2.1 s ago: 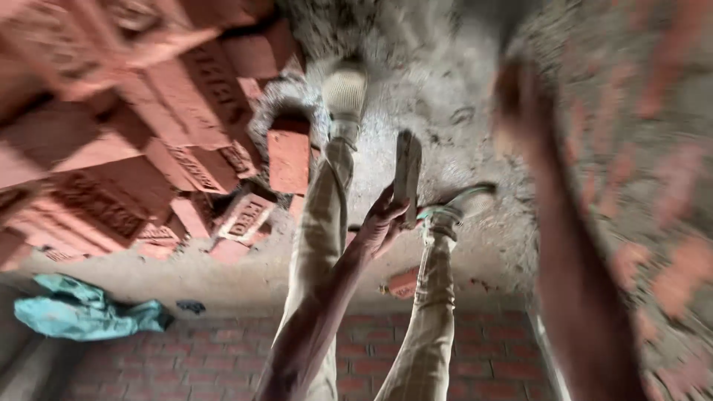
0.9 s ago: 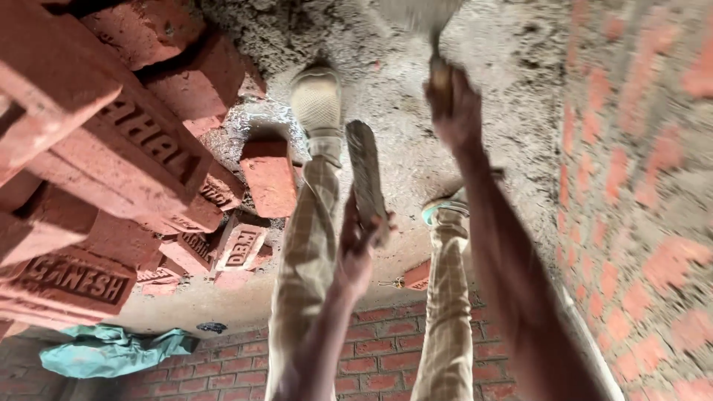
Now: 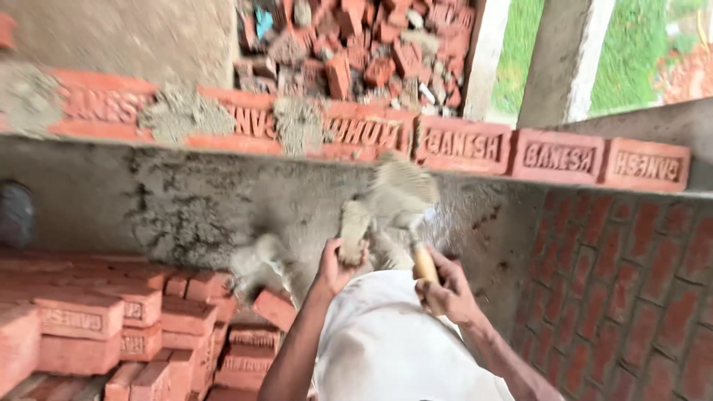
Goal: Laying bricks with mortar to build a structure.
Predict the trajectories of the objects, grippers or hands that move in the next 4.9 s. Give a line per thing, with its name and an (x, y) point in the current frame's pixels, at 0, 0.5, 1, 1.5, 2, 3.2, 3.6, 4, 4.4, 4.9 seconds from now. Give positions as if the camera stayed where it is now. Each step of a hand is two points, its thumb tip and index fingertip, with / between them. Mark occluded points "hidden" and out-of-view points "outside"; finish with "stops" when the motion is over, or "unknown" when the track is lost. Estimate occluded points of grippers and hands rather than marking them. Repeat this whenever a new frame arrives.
steel trowel with wooden handle: (408, 214) (391, 149) (387, 138) (386, 144) (448, 164) (380, 179) (423, 203) (410, 142) (403, 161) (376, 167)
mortar-coated flat wooden piece: (353, 232) (356, 173) (353, 163) (343, 151) (327, 149) (360, 101) (357, 103) (358, 97) stops
left hand: (340, 237)/(357, 236) (343, 162)/(364, 167) (342, 153)/(364, 161) (340, 140)/(358, 138) (325, 139)/(339, 136) (331, 116)/(353, 89) (319, 116)/(355, 102) (325, 113)/(346, 98) stops
right hand: (421, 282)/(415, 248) (379, 206)/(403, 179) (376, 192)/(397, 166) (376, 197)/(398, 168) (426, 216)/(453, 189) (336, 217)/(354, 194) (364, 201)/(393, 198) (361, 137)/(397, 152) (359, 154)/(367, 156) (330, 171)/(334, 167)

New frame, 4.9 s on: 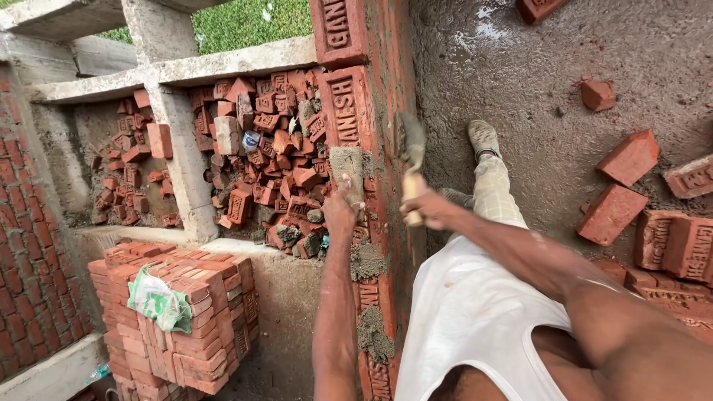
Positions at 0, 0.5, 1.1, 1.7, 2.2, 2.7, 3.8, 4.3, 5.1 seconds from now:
steel trowel with wooden handle: (411, 158) (410, 166) (423, 61) (424, 67) (438, 28) (393, 66) (304, 40) (259, 71) (366, 249)
mortar-coated flat wooden piece: (346, 174) (354, 162) (380, 167) (361, 239) hidden hidden (388, 279) (438, 292) (480, 293)
left hand: (359, 202)/(344, 184) (366, 194)/(352, 172) (389, 192)/(378, 174) (371, 250)/(350, 244) unknown
right hand: (402, 208)/(407, 195) (428, 206)/(414, 188) (401, 96)/(410, 92) (405, 110)/(411, 103) (418, 81)/(430, 57) (397, 119)/(399, 89) (351, 111)/(339, 85) (309, 112)/(306, 95) (394, 247)/(389, 240)

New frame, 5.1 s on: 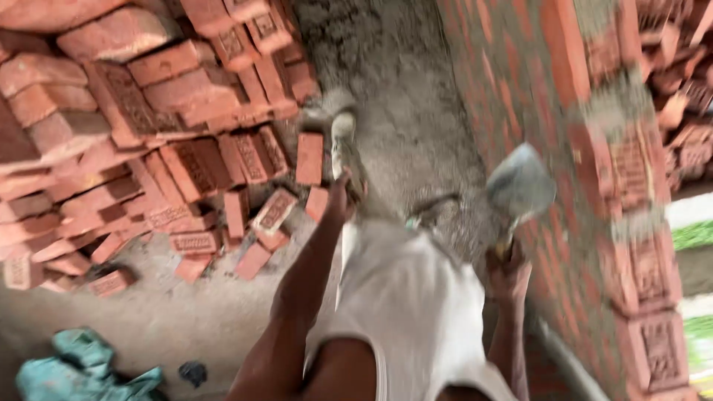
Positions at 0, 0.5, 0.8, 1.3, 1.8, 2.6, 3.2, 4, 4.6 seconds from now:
steel trowel with wooden handle: (518, 198) (411, 80) (397, 79) (378, 77) (376, 56) (469, 183) (610, 242) (641, 245) (601, 228)
mortar-coated flat wooden piece: (349, 173) (369, 132) (361, 103) (358, 105) (361, 100) (399, 150) (684, 164) (656, 137) (617, 201)
left hand: (347, 163)/(354, 166) (368, 136)/(368, 140) (360, 105)/(362, 114) (361, 102)/(362, 116) (361, 101)/(360, 113) (390, 153)/(395, 156) (664, 160)/(681, 150) (638, 154)/(637, 143) (581, 208)/(614, 200)
right hand: (486, 241)/(495, 240) (419, 115)/(427, 108) unknown

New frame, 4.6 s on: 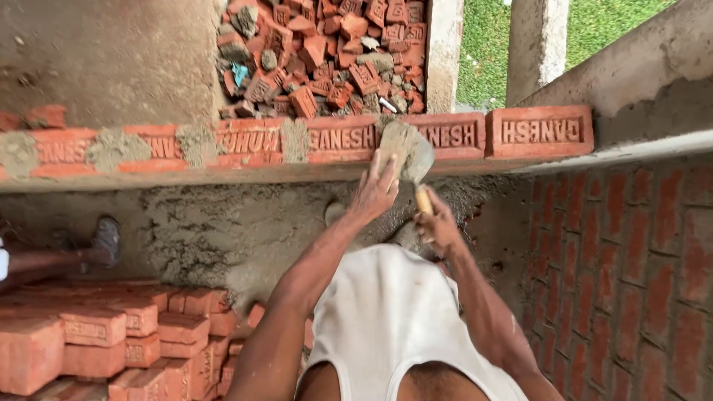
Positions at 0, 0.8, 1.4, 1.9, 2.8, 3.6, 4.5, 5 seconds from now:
steel trowel with wooden handle: (418, 165) (416, 155) (455, 157) (453, 149) (399, 166) (385, 153) (536, 151) (373, 183)
mortar-coated flat wooden piece: (392, 149) (390, 178) (377, 160) (320, 166) (368, 112) (333, 125) (251, 292) (273, 340)
left hand: (393, 180)/(389, 153) (379, 172)/(396, 172) (368, 144)/(376, 141) (308, 160)/(327, 153) (356, 139)/(366, 110) (312, 141)/(325, 124) (244, 298)/(253, 282) (273, 354)/(282, 334)
right hand: (417, 218)/(424, 185) (415, 211)/(429, 180) (441, 219)/(458, 190) (449, 207)/(459, 176) (387, 218)/(407, 192) (381, 207)/(396, 178) (497, 176)/(532, 157) (388, 236)/(393, 233)

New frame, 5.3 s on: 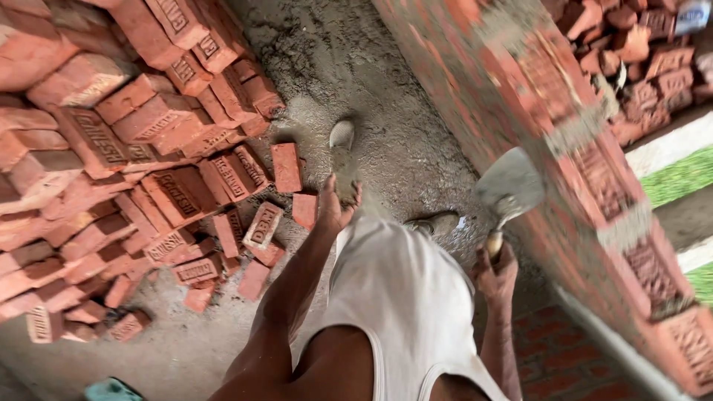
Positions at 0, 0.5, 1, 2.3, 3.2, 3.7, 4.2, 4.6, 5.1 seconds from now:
steel trowel with wooden handle: (508, 196) (417, 132) hidden (378, 107) (494, 276) (658, 338) (650, 320) (617, 288) (614, 276)
mortar-coated flat wooden piece: (343, 173) (371, 180) (372, 152) (368, 151) (443, 220) (691, 229) (661, 222) (662, 209) (646, 254)
left hand: (336, 174)/(353, 175) (367, 183)/(373, 184) (367, 156)/(377, 163) (363, 148)/(373, 160) (431, 220)/(433, 217) (670, 230)/(685, 216) (666, 224)/(654, 219) (671, 213)/(657, 210) (620, 255)/(642, 249)
right hand: (481, 245)/(485, 247) (420, 161)/(425, 141) (395, 109)/(400, 97) (378, 108)/(380, 120) (457, 302)/(456, 298) (579, 328)/(596, 329) (585, 307)/(611, 314) (567, 282)/(588, 293) (569, 290)/(592, 283)

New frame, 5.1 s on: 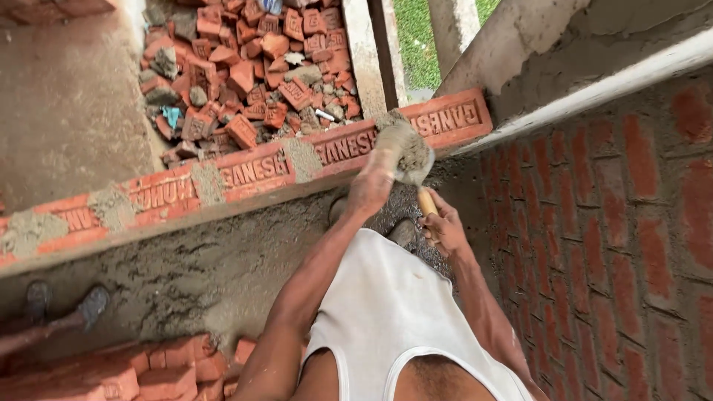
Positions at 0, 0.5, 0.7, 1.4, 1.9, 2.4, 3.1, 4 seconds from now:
steel trowel with wooden handle: (417, 169) (437, 136) (434, 139) (466, 145) (469, 137) (443, 160) (408, 212) (364, 207)
mortar-coated flat wooden piece: (389, 147) (402, 169) (402, 163) (383, 147) (326, 132) (366, 126) (374, 152) (362, 154)
left hand: (387, 171)/(384, 149) (388, 167)/(402, 166) (388, 159)/(410, 158) (377, 142)/(384, 141) (307, 145)/(324, 132) (366, 150)/(361, 121) (346, 185)/(367, 163) (342, 189)/(359, 162)
right hand: (423, 219)/(425, 186) (439, 202)/(450, 163) (438, 200)/(446, 162) (459, 216)/(473, 178) (463, 196)/(466, 159) (421, 212)/(439, 182) (366, 239)/(384, 226) (322, 228)/(339, 218)

